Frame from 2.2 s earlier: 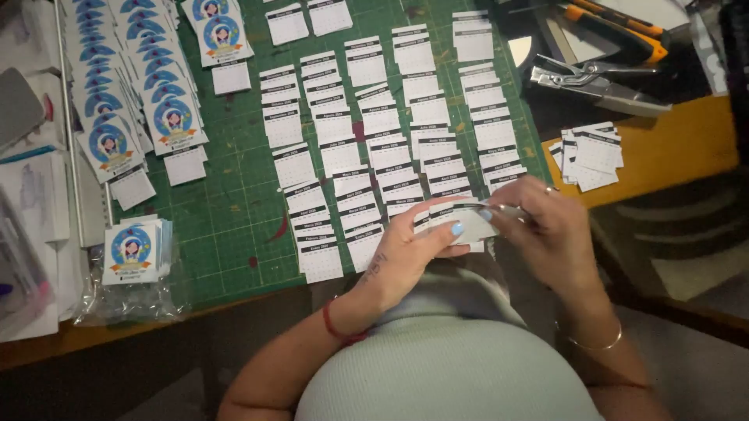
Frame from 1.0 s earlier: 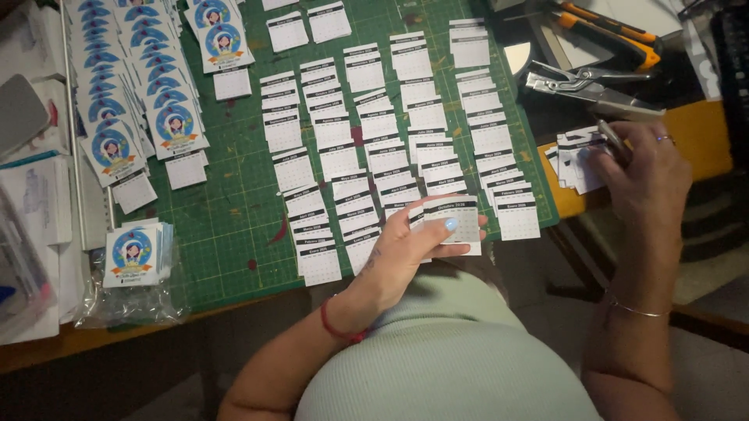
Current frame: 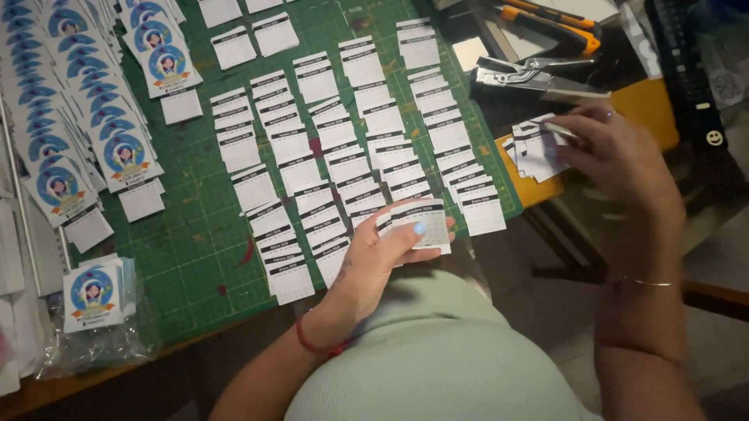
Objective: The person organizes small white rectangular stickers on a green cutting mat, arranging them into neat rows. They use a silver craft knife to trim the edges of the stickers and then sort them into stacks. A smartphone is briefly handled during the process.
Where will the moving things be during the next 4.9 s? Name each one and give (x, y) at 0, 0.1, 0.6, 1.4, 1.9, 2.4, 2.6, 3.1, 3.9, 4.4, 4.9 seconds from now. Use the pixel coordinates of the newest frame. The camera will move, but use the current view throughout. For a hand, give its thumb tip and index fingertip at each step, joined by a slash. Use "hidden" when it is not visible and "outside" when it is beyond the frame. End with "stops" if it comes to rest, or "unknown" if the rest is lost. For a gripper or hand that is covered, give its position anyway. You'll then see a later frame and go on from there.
silver craft knife: (559, 130) (560, 126) (562, 121) (574, 109) outside (441, 1) (439, 6) (419, 27) outside outside (410, 2)
stack of small white calendar cards: (414, 225) (415, 225) (416, 225) (407, 224) (441, 184) (435, 150) (435, 151) (436, 147) (334, 37) (309, 53) (358, 148)
small white calendar card: hidden hidden (547, 139) (559, 131) (459, 40) (428, 35) (422, 40) (416, 51) (374, 48) stops
small white calendar card: hidden hidden hidden hidden hidden hidden hidden hidden (356, 43) (351, 27) (386, 38)
left hand: (419, 227)/(422, 202) (420, 228)/(425, 202) (422, 225)/(428, 202) (409, 226)/(419, 206) (428, 184)/(445, 180) (432, 146)/(444, 124) (429, 145)/(443, 129) (431, 142)/(446, 128) (341, 34)/(350, 15) (313, 48)/(300, 33) (354, 145)/(374, 153)
right hand: (558, 153)/(553, 122) (556, 152)/(556, 122) (557, 151)/(566, 120) (582, 127)/(593, 121) (483, 26)/(478, 25) (448, 32)/(447, 26) (446, 33)/(443, 30) (429, 41)/(425, 39) (372, 30)/(380, 19) (368, 10)/(355, 7) (407, 32)/(402, 28)

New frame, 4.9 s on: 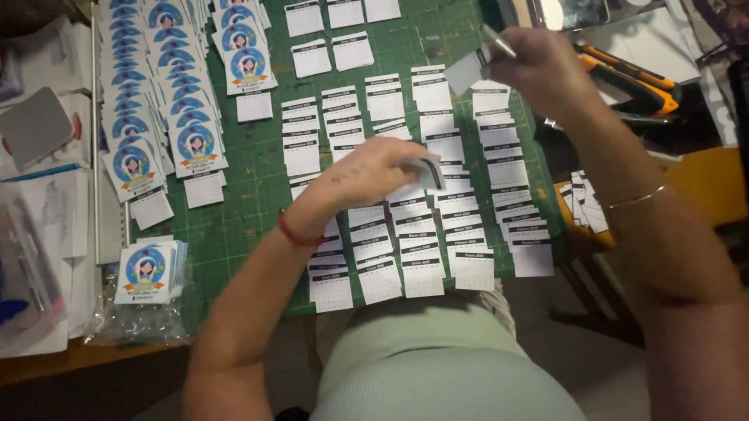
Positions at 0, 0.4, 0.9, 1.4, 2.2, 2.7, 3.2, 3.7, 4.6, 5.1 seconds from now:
silver craft knife: (499, 42) (475, 62) (459, 61) (430, 79) (441, 43) (381, 63) (404, 56) (428, 61) (393, 86) (378, 58)
stack of small white calendar cards: (424, 174) (431, 183) (430, 180) (433, 178) (359, 86) (343, 99) (347, 110) (390, 183) (389, 184) (287, 112)
small white calendar card: (466, 71) (458, 84) (450, 94) (433, 98) (435, 104) stops
small white calendar card: hidden hidden hidden hidden hidden (358, 92) (378, 88) (407, 91) (388, 106) (386, 103)
left hand: (421, 171)/(438, 181) (418, 182)/(411, 180) (424, 178)/(446, 159) (427, 174)/(423, 177) (358, 83)/(370, 72) (354, 109)/(345, 83) (365, 109)/(364, 93) (373, 177)/(373, 193) (372, 179)/(386, 183) (295, 117)/(310, 94)
right hand: (489, 70)/(484, 65) (484, 77)/(480, 73) (469, 79)/(470, 88) (445, 88)/(431, 66) (435, 55)/(433, 57) (379, 83)/(387, 85) (397, 70)/(396, 71) (428, 82)/(427, 77) (393, 94)/(396, 97) (372, 76)/(372, 75)

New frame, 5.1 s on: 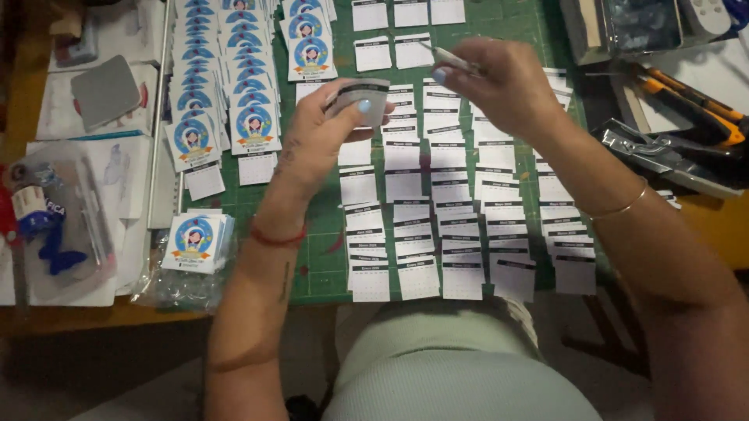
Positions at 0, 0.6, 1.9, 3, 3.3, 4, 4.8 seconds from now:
silver craft knife: (452, 58) (360, 75) (494, 194) (571, 253) (574, 244) (593, 250) (723, 216)
stack of small white calendar cards: (359, 102) (325, 107) (436, 211) (490, 255) (481, 253) (490, 250) (491, 258)
small bunch of white calendar cards: hidden hidden hidden (527, 263) (529, 258) (544, 260) (660, 234)
left hand: (367, 107)/(383, 87) (336, 110)/(326, 83) (439, 223)/(433, 195) (496, 264)/(512, 231) (486, 267)/(498, 231) (484, 259)/(495, 231) (489, 260)/(512, 234)
right hand: (443, 75)/(442, 74) (357, 92)/(363, 89) (468, 213)/(466, 198) (545, 260)/(546, 253) (553, 252)/(553, 241) (566, 253)/(567, 244) (686, 241)/(692, 217)

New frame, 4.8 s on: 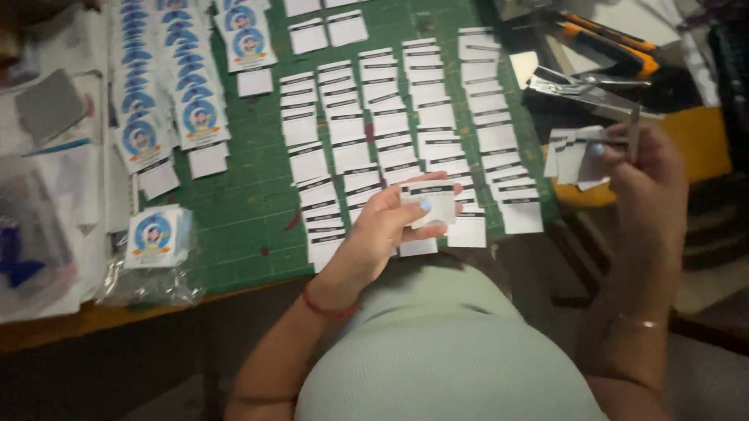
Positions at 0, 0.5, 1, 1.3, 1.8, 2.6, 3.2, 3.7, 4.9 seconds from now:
silver craft knife: (633, 131) (620, 132) (629, 138) (495, 166) (417, 158) (359, 156) (351, 164) (388, 166) (508, 176)
stack of small white calendar cards: (428, 202) (350, 184) (339, 192) (376, 190) (367, 174) (280, 186) (304, 194) (351, 197) (470, 197)
left hand: (425, 204)/(446, 178) (349, 187)/(358, 152) (342, 195)/(339, 156) (381, 205)/(370, 150) (371, 179)/(378, 150) (281, 189)/(295, 150) (299, 205)/(303, 157) (341, 209)/(344, 165) (456, 198)/(461, 198)
right hand: (607, 161)/(608, 137) (616, 154)/(608, 132) (617, 134)/(630, 114) (494, 162)/(485, 152) (413, 165)/(415, 155) (354, 165)/(354, 152) (349, 177)/(347, 166) (382, 178)/(376, 171) (491, 184)/(497, 182)

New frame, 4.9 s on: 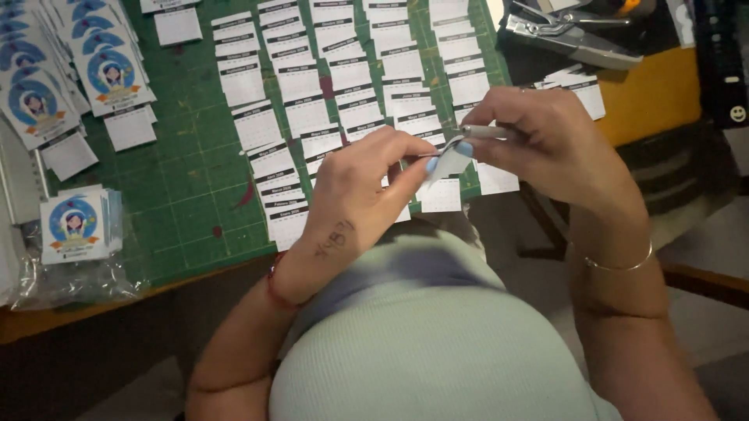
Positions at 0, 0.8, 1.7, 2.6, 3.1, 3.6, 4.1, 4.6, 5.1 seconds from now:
silver craft knife: (486, 132) (635, 61) hidden (312, 211) (304, 192) (302, 191) (306, 188) (301, 196) (305, 202)
stack of small white calendar cards: (447, 161) (582, 84) (481, 99) stops
left hand: (428, 162)/(434, 161) (351, 158)/(360, 124) (244, 226)/(241, 210) (283, 236)/(274, 228) (270, 246)/(259, 234) (300, 376)/(292, 362) (219, 365)/(208, 380) (275, 246)/(257, 233) (276, 236)/(265, 230)
right hand: (467, 143)/(473, 140) (605, 87)/(602, 73) unknown

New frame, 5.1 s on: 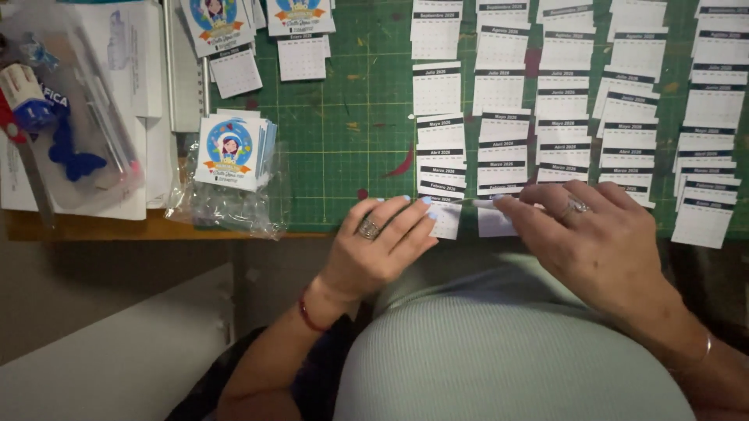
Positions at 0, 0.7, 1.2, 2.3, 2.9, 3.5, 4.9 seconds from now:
silver craft knife: (482, 203) (486, 172) (484, 167) (480, 123) (479, 128) (483, 139) (583, 147)
small white January calendar card: (441, 219) (443, 214) (441, 208) (439, 186) (440, 179) (442, 179) (436, 177)
left hand: (438, 229)/(429, 221) (442, 228)/(432, 216) (442, 223)/(431, 209) (435, 201)/(418, 155) (436, 196)/(417, 145) (436, 195)/(423, 153) (438, 196)/(437, 144)
right hand: (518, 201)/(504, 204) (521, 179)/(508, 174) (533, 169)/(508, 166) (519, 130)/(505, 119) (514, 133)/(500, 114) (507, 137)/(497, 128) (597, 181)/(603, 155)

